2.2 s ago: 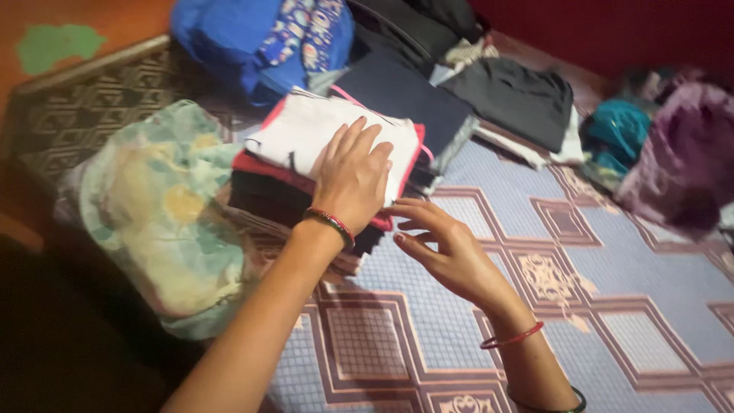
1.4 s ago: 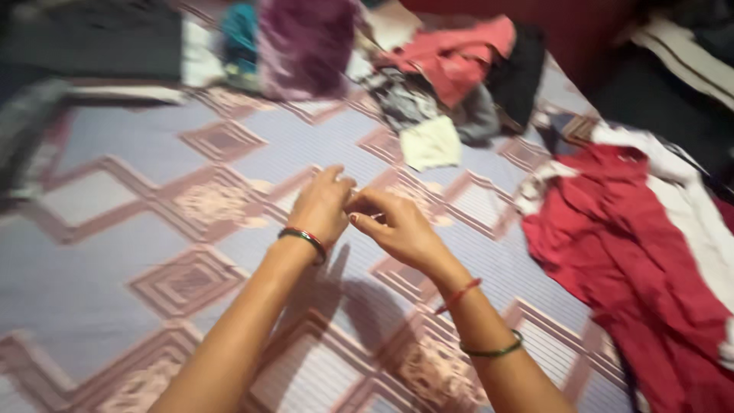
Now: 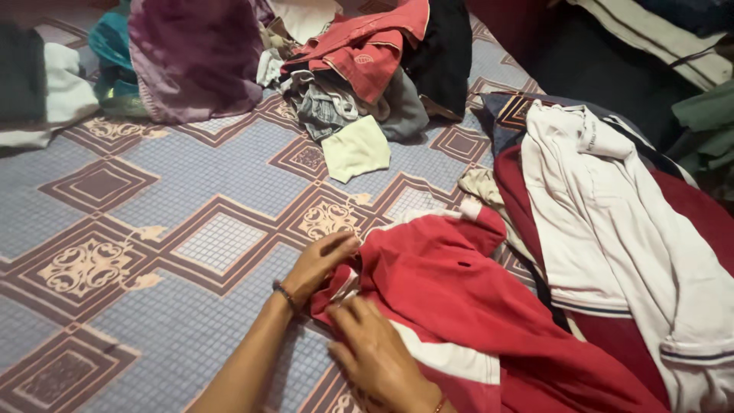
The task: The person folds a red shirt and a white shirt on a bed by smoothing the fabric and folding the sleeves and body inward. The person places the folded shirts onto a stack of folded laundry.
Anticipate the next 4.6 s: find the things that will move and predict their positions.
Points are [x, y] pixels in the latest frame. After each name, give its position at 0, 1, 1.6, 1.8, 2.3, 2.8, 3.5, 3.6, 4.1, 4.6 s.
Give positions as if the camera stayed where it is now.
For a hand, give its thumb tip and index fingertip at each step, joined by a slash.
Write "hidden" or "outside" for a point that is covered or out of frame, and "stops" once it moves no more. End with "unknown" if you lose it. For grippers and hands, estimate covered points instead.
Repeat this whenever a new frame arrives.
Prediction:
red t-shirt with white shoulder stripes: [470, 315] [603, 274] [684, 255] outside [90, 384] [25, 285] [76, 326] [88, 330] [215, 375] outside
left hand: [350, 245]/[353, 240] [302, 158]/[318, 165] [422, 270]/[408, 253] outside outside outside/[6, 277] outside outside outside outside
right hand: [331, 347]/[332, 309] outside outside outside [101, 238]/[61, 193] [155, 332]/[157, 306] [235, 251]/[225, 258] [249, 245]/[242, 250] [477, 281]/[475, 275] [497, 317]/[519, 297]

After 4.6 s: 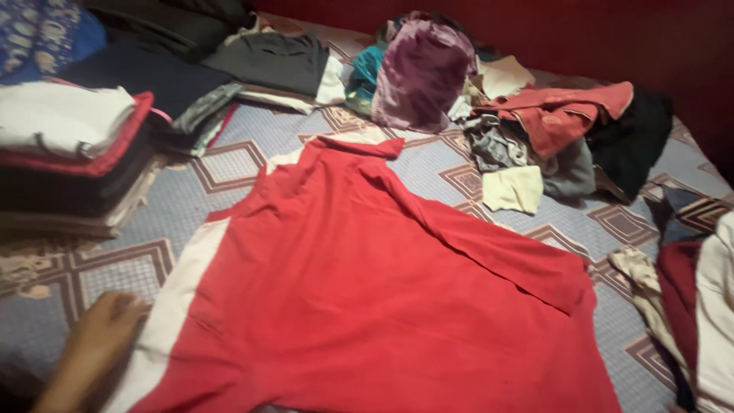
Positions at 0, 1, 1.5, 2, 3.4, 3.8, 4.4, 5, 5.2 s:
red t-shirt with white shoulder stripes: [384, 304] [367, 247] [362, 233] [362, 246] [357, 260] [386, 248] [400, 228] [389, 229] [387, 232]
left hand: [147, 308]/[143, 308] [289, 158]/[274, 156] [273, 138]/[258, 141] [269, 159]/[266, 162] [404, 208]/[417, 196] [351, 188]/[359, 174] [358, 148]/[356, 137] [422, 186]/[423, 166] [421, 187]/[422, 167]
right hand: [611, 362]/[644, 354] [370, 236]/[378, 218] [372, 229]/[378, 212] [372, 221]/[378, 207] [534, 269]/[534, 254] [580, 194]/[581, 184] [564, 182]/[568, 177] [522, 227]/[534, 211] [533, 223]/[541, 220]

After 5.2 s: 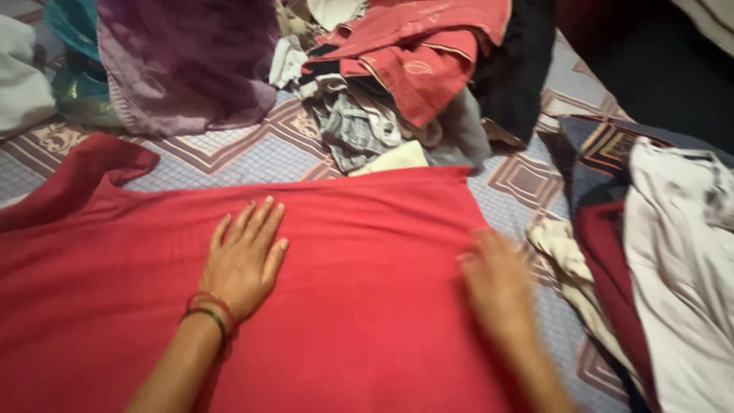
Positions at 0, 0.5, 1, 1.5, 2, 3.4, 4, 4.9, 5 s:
red t-shirt with white shoulder stripes: [252, 350] [252, 350] outside outside outside outside [241, 346] [252, 347] [252, 347]
left hand: [283, 244]/[277, 206] [359, 352]/[340, 307] outside/[451, 405] outside/[448, 394] outside/[412, 382] outside outside [110, 295]/[94, 253] [159, 338]/[168, 299]
right hand: [458, 269]/[467, 260] outside/[594, 396] outside outside/[545, 410] outside outside [245, 392]/[251, 359] [205, 411]/[215, 375] [202, 411]/[212, 375]

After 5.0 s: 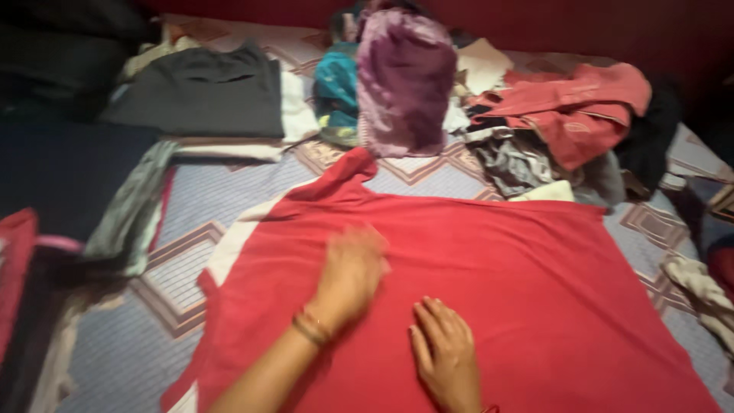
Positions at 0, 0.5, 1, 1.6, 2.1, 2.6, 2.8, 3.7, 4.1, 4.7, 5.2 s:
red t-shirt with white shoulder stripes: [419, 321] [419, 321] [419, 321] [424, 311] [427, 366] [425, 371] [425, 371] [474, 347] [499, 339] [499, 339] [479, 353]
left hand: [384, 277]/[385, 254] [424, 280]/[425, 257] [440, 237]/[439, 210] [362, 215]/[352, 202] [316, 288]/[323, 277] [432, 318]/[452, 289] [450, 301]/[448, 271] [511, 362]/[510, 348] [489, 323]/[493, 297] [502, 320]/[503, 285] [501, 318]/[502, 284]
right hand: [416, 328]/[422, 305] [521, 287]/[526, 267] [561, 241]/[564, 219] [593, 226]/[586, 212] [679, 314]/[685, 308] [500, 325]/[502, 301] [493, 302]/[502, 273] [648, 365]/[651, 359] [514, 316]/[510, 287] [589, 284]/[586, 271] [594, 268]/[618, 270]

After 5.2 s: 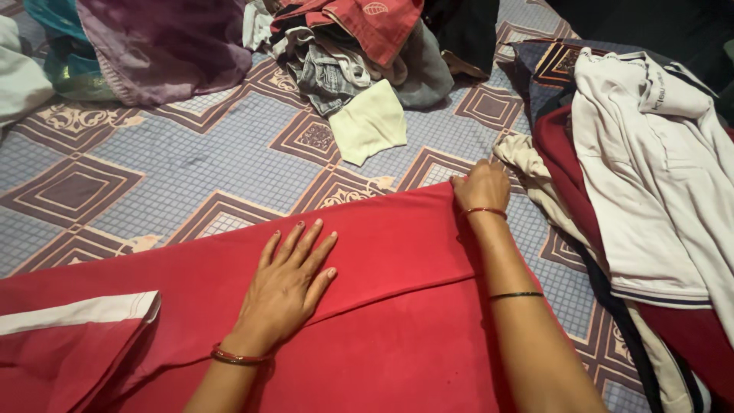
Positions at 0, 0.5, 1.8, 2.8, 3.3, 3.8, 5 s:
red t-shirt with white shoulder stripes: [298, 327] [296, 324] [266, 398] outside outside [204, 402] outside
left hand: [332, 272]/[331, 232] [331, 278]/[329, 239] outside outside outside outside [64, 383]/[39, 334]
right hand: [453, 178]/[476, 174] [456, 183]/[470, 174] [209, 378]/[204, 345] outside outside/[111, 392] [172, 310]/[179, 285] [170, 364]/[191, 309]

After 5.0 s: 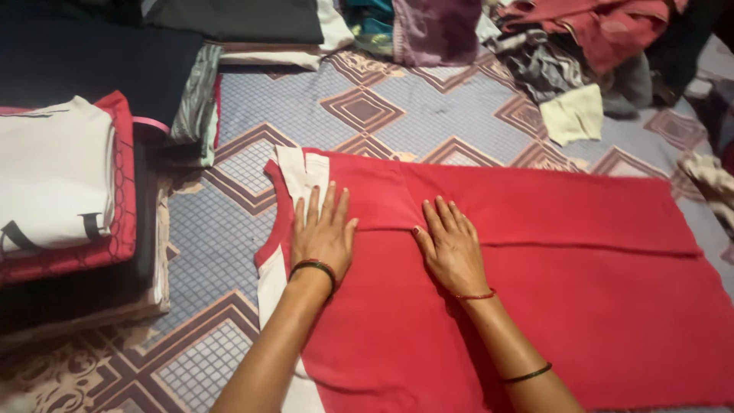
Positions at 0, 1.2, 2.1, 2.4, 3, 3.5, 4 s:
red t-shirt with white shoulder stripes: [487, 281] [415, 268] [464, 232] [462, 221] [462, 221] [544, 228] [522, 228]
left hand: [356, 221]/[343, 189] [389, 380]/[421, 354] [411, 201]/[413, 187] [517, 230]/[516, 203] [502, 225]/[500, 206] [305, 282]/[307, 245] [290, 234]/[287, 230]
right hand: [416, 229]/[429, 201] [611, 369]/[583, 324] [656, 223]/[669, 201] [541, 242]/[540, 215] [578, 228]/[583, 206] [459, 267]/[449, 230] [461, 145]/[452, 128]

